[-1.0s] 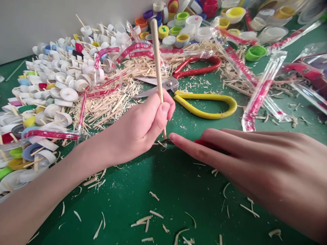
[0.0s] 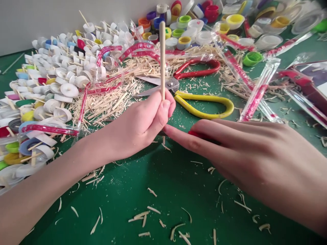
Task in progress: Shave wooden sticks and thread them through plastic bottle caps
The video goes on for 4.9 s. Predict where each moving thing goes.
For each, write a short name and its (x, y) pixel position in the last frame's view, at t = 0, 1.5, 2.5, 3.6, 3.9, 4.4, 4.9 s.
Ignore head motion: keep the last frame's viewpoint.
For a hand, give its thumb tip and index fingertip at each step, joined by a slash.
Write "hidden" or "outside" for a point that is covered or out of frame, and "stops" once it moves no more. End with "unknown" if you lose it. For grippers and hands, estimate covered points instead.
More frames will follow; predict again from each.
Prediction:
wooden stick: (163, 83) (160, 88) (164, 81) (155, 86) (160, 82) (158, 86) (156, 87)
red utility knife: (198, 136) (205, 138) (199, 144) (197, 138) (194, 138) (200, 147) (207, 143)
left hand: (170, 104)/(169, 116) (169, 104)/(166, 116) (177, 105)/(173, 117) (164, 104)/(162, 118) (168, 103)/(168, 115) (169, 105)/(166, 117) (164, 105)/(161, 118)
right hand: (208, 145)/(172, 127) (222, 150)/(182, 129) (210, 156)/(174, 133) (210, 148)/(171, 131) (207, 150)/(169, 129) (223, 157)/(175, 135) (224, 150)/(183, 133)

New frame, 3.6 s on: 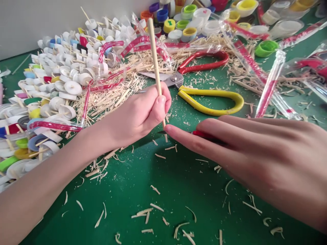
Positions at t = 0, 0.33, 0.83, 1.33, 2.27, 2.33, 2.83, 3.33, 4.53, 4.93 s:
red utility knife: (202, 135) (199, 134) (206, 144) (213, 139) (199, 142) (199, 143) (208, 137) (195, 132) (211, 141) (199, 133)
left hand: (167, 99)/(165, 114) (171, 98)/(171, 111) (172, 99)/(169, 113) (167, 100)/(164, 114) (167, 98)/(170, 110) (167, 99)/(169, 111) (166, 101)/(165, 115) (168, 101)/(169, 114) (175, 100)/(167, 115) (169, 100)/(168, 117)
right hand: (217, 145)/(175, 127) (213, 147)/(172, 125) (231, 155)/(179, 131) (232, 148)/(187, 129) (222, 156)/(176, 133) (224, 156)/(178, 134) (231, 150)/(186, 131) (214, 142)/(169, 125) (231, 155)/(185, 131) (217, 143)/(173, 124)

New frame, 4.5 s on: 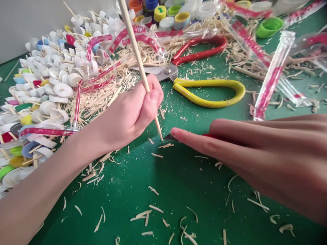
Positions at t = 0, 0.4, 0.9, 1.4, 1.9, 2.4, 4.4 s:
wooden stick: (142, 69) (146, 68) (141, 67) (143, 65) (144, 71) (142, 71) (147, 74)
red utility knife: (209, 136) (195, 128) (198, 144) (211, 134) (191, 124) (189, 126) hidden
left hand: (166, 94)/(160, 110) (160, 94)/(161, 113) (163, 96)/(160, 112) (160, 96)/(160, 112) (157, 91)/(160, 110) (163, 89)/(158, 111) (159, 94)/(160, 111)
right hand: (233, 149)/(180, 127) (216, 138)/(166, 120) (223, 151)/(166, 133) (235, 144)/(177, 125) (205, 139)/(157, 117) (202, 139)/(153, 120) unknown

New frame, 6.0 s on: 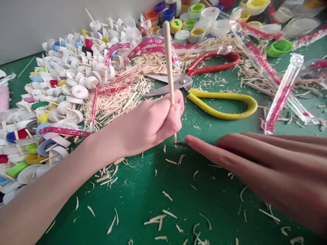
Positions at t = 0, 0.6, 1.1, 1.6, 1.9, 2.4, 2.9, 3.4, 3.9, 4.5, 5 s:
wooden stick: (171, 83) (175, 81) (171, 83) (175, 88) (181, 80) (168, 77) (169, 81) (167, 81) (182, 87) (155, 129) (201, 168)
red utility knife: (217, 148) (213, 144) (220, 152) (218, 150) (216, 149) (218, 148) (223, 140) (210, 137) (205, 146) hidden hidden
left hand: (182, 105)/(174, 125) (180, 107)/(178, 125) (179, 109)/(174, 127) (182, 112)/(176, 129) (186, 109)/(180, 125) (178, 98)/(176, 111) (179, 99)/(178, 106) (179, 102)/(174, 114) (196, 106)/(182, 120) (162, 132)/(186, 107) (226, 157)/(217, 147)
right hand: (247, 164)/(195, 141) (235, 158)/(190, 135) (238, 166)/(194, 142) unknown

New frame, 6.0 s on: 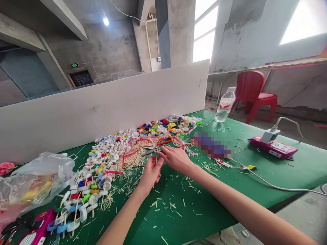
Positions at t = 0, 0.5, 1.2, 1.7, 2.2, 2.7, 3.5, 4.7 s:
wooden stick: (156, 162) (152, 159) (146, 155) (152, 147) (163, 159) (161, 160) (160, 155) (160, 154)
right hand: (159, 153)/(163, 154) (161, 151)/(165, 151) (162, 150)/(166, 150) (166, 147)/(169, 148) (164, 151)/(166, 153) (163, 153)/(165, 153) (163, 152)/(166, 150) (163, 150)/(167, 149)

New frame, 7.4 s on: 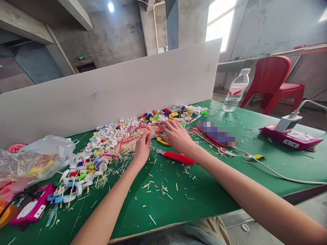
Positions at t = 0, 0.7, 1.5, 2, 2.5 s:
scissors with red and yellow handles: (159, 136) (159, 136) (159, 136) (159, 136) (167, 138)
left hand: (151, 135)/(153, 138) (155, 142)/(158, 140) (156, 141)/(158, 142) (147, 138)/(149, 139) (149, 138)/(150, 139)
right hand: (160, 135)/(157, 126) (158, 140)/(162, 142) (158, 141)/(160, 141) (166, 139)/(166, 137) (172, 141)/(172, 137)

